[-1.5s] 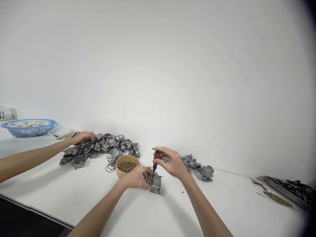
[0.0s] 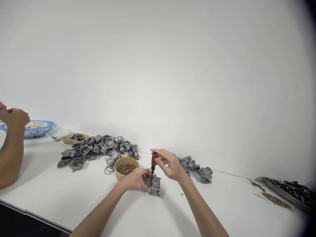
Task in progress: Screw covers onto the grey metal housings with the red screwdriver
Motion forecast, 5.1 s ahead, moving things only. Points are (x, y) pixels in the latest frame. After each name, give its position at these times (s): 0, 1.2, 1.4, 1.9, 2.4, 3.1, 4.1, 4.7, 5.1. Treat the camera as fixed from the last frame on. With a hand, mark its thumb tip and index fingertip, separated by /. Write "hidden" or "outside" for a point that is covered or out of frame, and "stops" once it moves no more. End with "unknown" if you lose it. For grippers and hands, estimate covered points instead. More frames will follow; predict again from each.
red-handled screwdriver: (153, 167) (153, 167) (154, 167) (155, 167) (155, 168) (154, 167) (153, 167) (174, 180) (171, 181)
right hand: (156, 160)/(151, 152) (155, 159)/(156, 153) (154, 160)/(156, 153) (155, 160)/(158, 154) (156, 158)/(159, 154) (156, 157)/(158, 153) (153, 160)/(154, 151) (163, 167)/(163, 163) (158, 170)/(156, 167)

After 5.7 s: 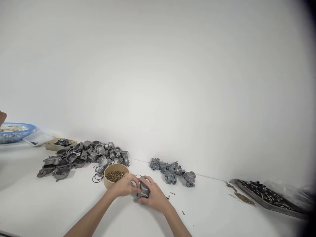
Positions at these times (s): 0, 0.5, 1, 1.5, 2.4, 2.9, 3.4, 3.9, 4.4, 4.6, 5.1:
grey metal housing with cover: (143, 190) (173, 180) (194, 188) (194, 186) (198, 190) stops
black rubber O-ring: (138, 178) (138, 178) (138, 178) (138, 178) (138, 178) (138, 178) (135, 184) (136, 191) (138, 185) (142, 183) (144, 180)
left hand: (140, 191)/(139, 191) (134, 177)/(135, 176) (119, 173)/(121, 171) (120, 175)/(122, 176) (116, 179)/(121, 180) (116, 177)/(122, 177) (118, 175)/(123, 174) (133, 197)/(135, 195) (136, 183)/(139, 185) (141, 179)/(142, 180) (143, 179)/(141, 176)
right hand: (141, 203)/(139, 179) (171, 184)/(172, 171) (192, 185)/(199, 180) (191, 183)/(198, 180) (140, 183)/(139, 181) (142, 186)/(139, 184) (141, 188)/(135, 189) (140, 196)/(136, 195) (141, 187)/(139, 189) (143, 182)/(142, 185) (147, 178)/(146, 182)

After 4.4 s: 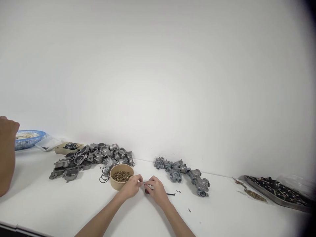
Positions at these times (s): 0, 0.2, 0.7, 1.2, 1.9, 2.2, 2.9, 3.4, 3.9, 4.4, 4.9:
black rubber O-ring: (143, 184) (146, 182) (148, 179) (147, 179) (146, 181) (147, 181) (149, 180) (148, 179) (148, 178) (146, 180) (151, 182)
left hand: (141, 182)/(144, 184) (145, 178)/(146, 179) (147, 178)/(145, 175) (145, 177)/(147, 178) (145, 180)/(147, 180) (146, 179)/(146, 179) (148, 180)/(147, 179) (147, 177)/(147, 178) (146, 174)/(148, 177) (148, 175)/(146, 179) (150, 181)/(150, 182)
right hand: (146, 186)/(144, 188) (147, 181)/(147, 184) (151, 176)/(150, 180) (148, 181)/(148, 181) (148, 180)/(148, 179) (148, 180)/(147, 180) (150, 178)/(151, 177) (149, 178)/(150, 178) (149, 177)/(149, 176) (147, 182)/(148, 182) (154, 181)/(155, 181)

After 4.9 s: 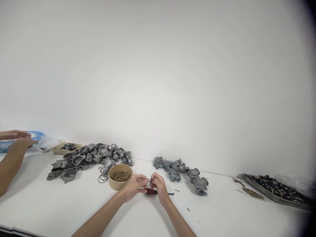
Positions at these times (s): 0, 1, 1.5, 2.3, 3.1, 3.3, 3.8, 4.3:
black rubber O-ring: (150, 181) (145, 179) (147, 180) (143, 178) stops
left hand: (149, 180)/(148, 181) (145, 180)/(147, 177) (147, 181)/(149, 176) (146, 181)/(144, 180) (144, 173)/(145, 179) (145, 174)/(145, 181) (148, 182)/(145, 179) (146, 184)/(143, 181)
right hand: (153, 180)/(153, 180) (147, 176)/(147, 179) (148, 176)/(145, 179) (145, 180)/(143, 181) stops

